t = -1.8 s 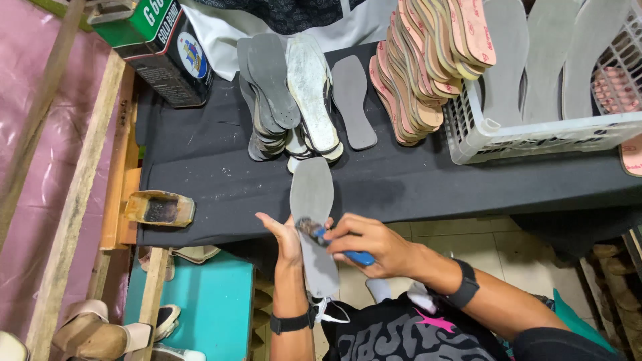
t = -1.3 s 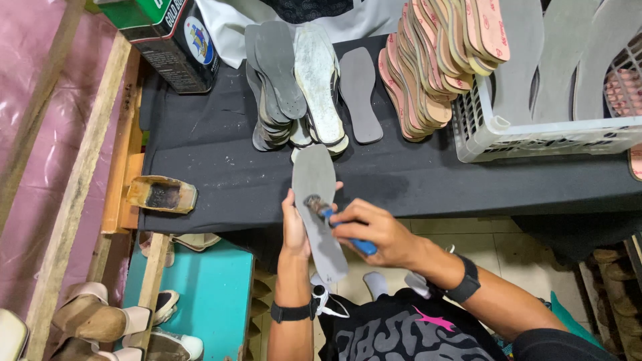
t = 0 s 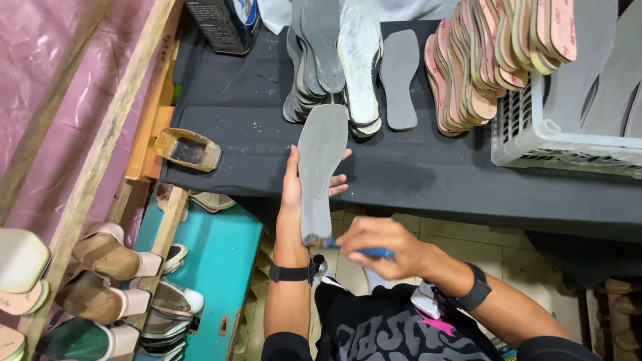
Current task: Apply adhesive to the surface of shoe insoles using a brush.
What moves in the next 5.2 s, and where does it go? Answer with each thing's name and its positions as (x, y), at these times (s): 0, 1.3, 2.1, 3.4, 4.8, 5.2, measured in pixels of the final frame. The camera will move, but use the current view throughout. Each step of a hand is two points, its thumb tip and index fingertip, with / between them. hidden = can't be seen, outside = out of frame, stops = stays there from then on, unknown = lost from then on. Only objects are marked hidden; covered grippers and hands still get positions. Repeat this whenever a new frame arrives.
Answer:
blue-handled glue brush: (348, 247) (351, 232) (368, 208) (300, 185) (234, 157) (254, 149)
gray foam insole: (319, 174) (321, 185) (324, 194) (282, 195) (252, 192) (257, 194)
left hand: (289, 148)/(333, 142) (292, 159)/(335, 156) (297, 166)/(340, 161) (257, 167)/(302, 167) (236, 165)/(274, 168) (242, 165)/(276, 168)
right hand: (348, 260)/(345, 252) (353, 241)/(348, 233) (360, 218)/(358, 207) (299, 189)/(296, 184) (231, 160)/(230, 153) (246, 159)/(245, 151)

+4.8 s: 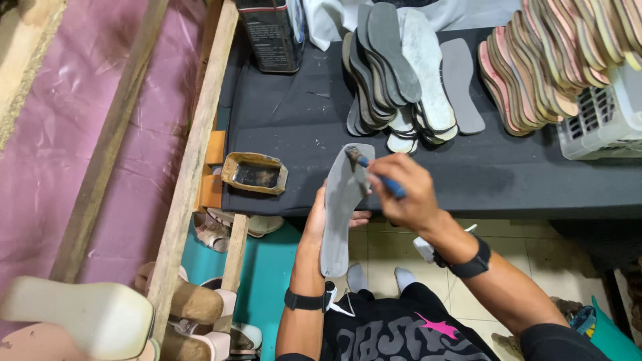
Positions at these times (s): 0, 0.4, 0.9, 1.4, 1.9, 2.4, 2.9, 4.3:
blue-handled glue brush: (375, 172) (393, 163) (390, 188) (420, 202) (457, 238) (481, 243) (472, 236) (260, 162)
gray foam insole: (340, 209) (347, 211) (351, 200) (372, 202) (389, 184) (399, 190) (393, 195) (251, 254)
left hand: (324, 182)/(357, 182) (330, 182)/(360, 181) (326, 173)/(362, 171) (350, 173)/(385, 172) (364, 158)/(400, 156) (373, 167)/(407, 164) (365, 174)/(401, 167) (217, 240)/(251, 222)
right hand: (370, 177)/(371, 169) (382, 174)/(383, 166) (386, 198)/(384, 192) (416, 217)/(415, 211) (454, 247)/(453, 242) (477, 256)/(477, 248) (472, 248)/(470, 240) (274, 183)/(252, 170)

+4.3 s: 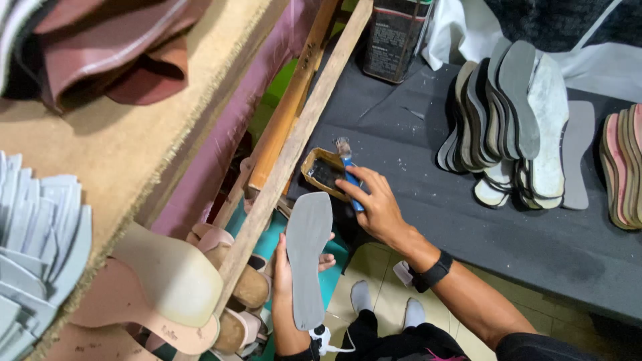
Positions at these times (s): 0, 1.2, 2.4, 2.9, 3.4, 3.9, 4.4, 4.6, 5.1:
blue-handled glue brush: (350, 173) hidden hidden hidden hidden hidden hidden hidden (341, 187)
gray foam insole: (307, 260) (556, 269) outside outside outside outside outside stops
left hand: (280, 235)/(313, 225) (528, 231)/(548, 251) outside outside outside outside outside outside outside
right hand: (355, 199)/(340, 180) outside outside outside outside outside outside outside outside

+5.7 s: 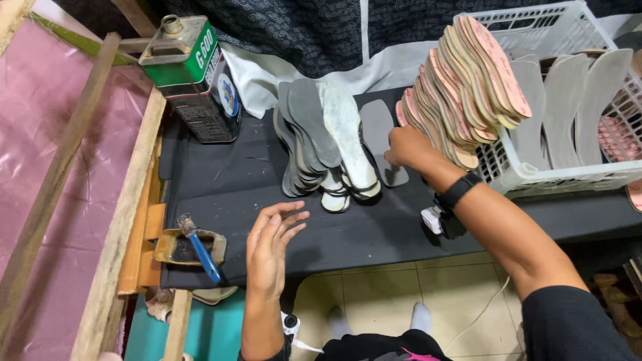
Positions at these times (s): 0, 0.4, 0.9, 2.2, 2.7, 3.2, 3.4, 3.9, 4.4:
blue-handled glue brush: (200, 250) (200, 250) (200, 250) (200, 250) (181, 246) (182, 244) (184, 247) (188, 246) (193, 234)
gray foam insole: (382, 142) (381, 143) (392, 136) (189, 342) (170, 331) (166, 319) (167, 313) (169, 308) (176, 312)
left hand: (276, 215)/(292, 207) (253, 212)/(272, 207) (264, 217)/(283, 212) (175, 335)/(189, 312) (154, 325)/(173, 304) (150, 312)/(171, 291) (150, 306)/(170, 287) (152, 301)/(173, 282) (138, 308)/(176, 280)
right hand: (389, 154)/(391, 146) (388, 164)/(393, 157) (396, 155)/(414, 153) (232, 276)/(213, 266) (205, 264)/(169, 266) (179, 256)/(168, 254) (178, 257)/(172, 253) (179, 253)/(174, 248) (181, 239)/(181, 236)

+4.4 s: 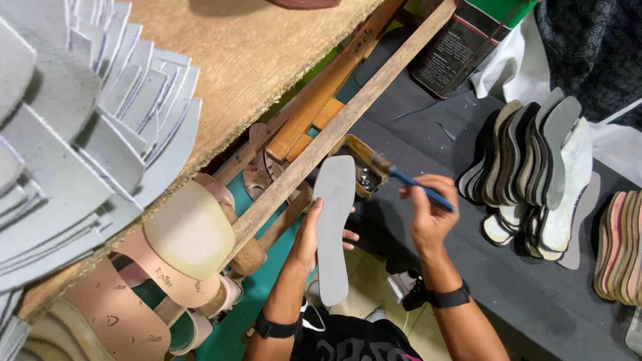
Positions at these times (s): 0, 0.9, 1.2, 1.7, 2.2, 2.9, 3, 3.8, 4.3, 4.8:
blue-handled glue brush: (412, 183) (432, 216) (438, 225) (416, 270) (478, 263) (482, 274) (459, 280) (435, 311) (479, 297) (487, 292)
gray foam insole: (333, 229) (351, 251) (361, 260) (362, 264) (380, 274) (389, 281) (385, 278) (369, 273) (387, 282) (394, 280)
left hand: (316, 201)/(343, 198) (333, 220)/(367, 220) (350, 230)/(377, 233) (346, 230)/(373, 247) (349, 239)/(393, 257) (353, 240)/(401, 262) (349, 240)/(399, 259) (337, 230)/(383, 252) (366, 232)/(406, 259) (375, 232)/(410, 264)
right hand: (413, 184)/(416, 181) (441, 217)/(443, 213) (443, 225)/(444, 222) (413, 275)/(420, 270) (476, 264)/(483, 261) (472, 279)/(482, 273) (449, 293)/(459, 282) (431, 320)/(433, 313) (475, 316)/(480, 305) (475, 308)/(479, 297)

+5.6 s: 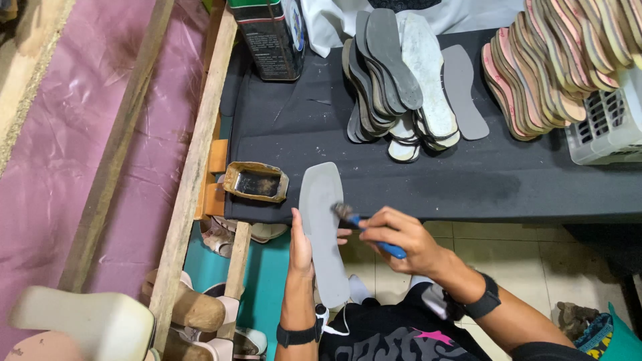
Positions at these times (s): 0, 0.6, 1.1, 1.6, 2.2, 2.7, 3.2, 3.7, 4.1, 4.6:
blue-handled glue brush: (368, 231) (359, 256) (364, 242) (411, 233) (471, 255) (490, 255) (514, 244) (523, 249) (513, 266) (504, 271)
gray foam insole: (324, 234) (326, 233) (334, 232) (361, 227) (402, 222) (412, 216) (425, 211) (421, 201) stops
left hand: (291, 210)/(331, 205) (292, 210)/(329, 202) (305, 206)/(339, 200) (332, 199)/(364, 195) (379, 190)/(407, 189) (387, 186)/(416, 187) (402, 183)/(430, 183) (397, 174)/(424, 175) (403, 171)/(423, 173) (400, 177)/(423, 181)
right hand: (369, 243)/(364, 235) (362, 271)/(356, 262) (364, 251)/(359, 244) (415, 243)/(407, 234) (472, 266)/(470, 259) (491, 266)/(491, 261) (515, 257)/(516, 251) (520, 264)/(523, 259) (517, 272)/(516, 269) (508, 285)/(504, 274)

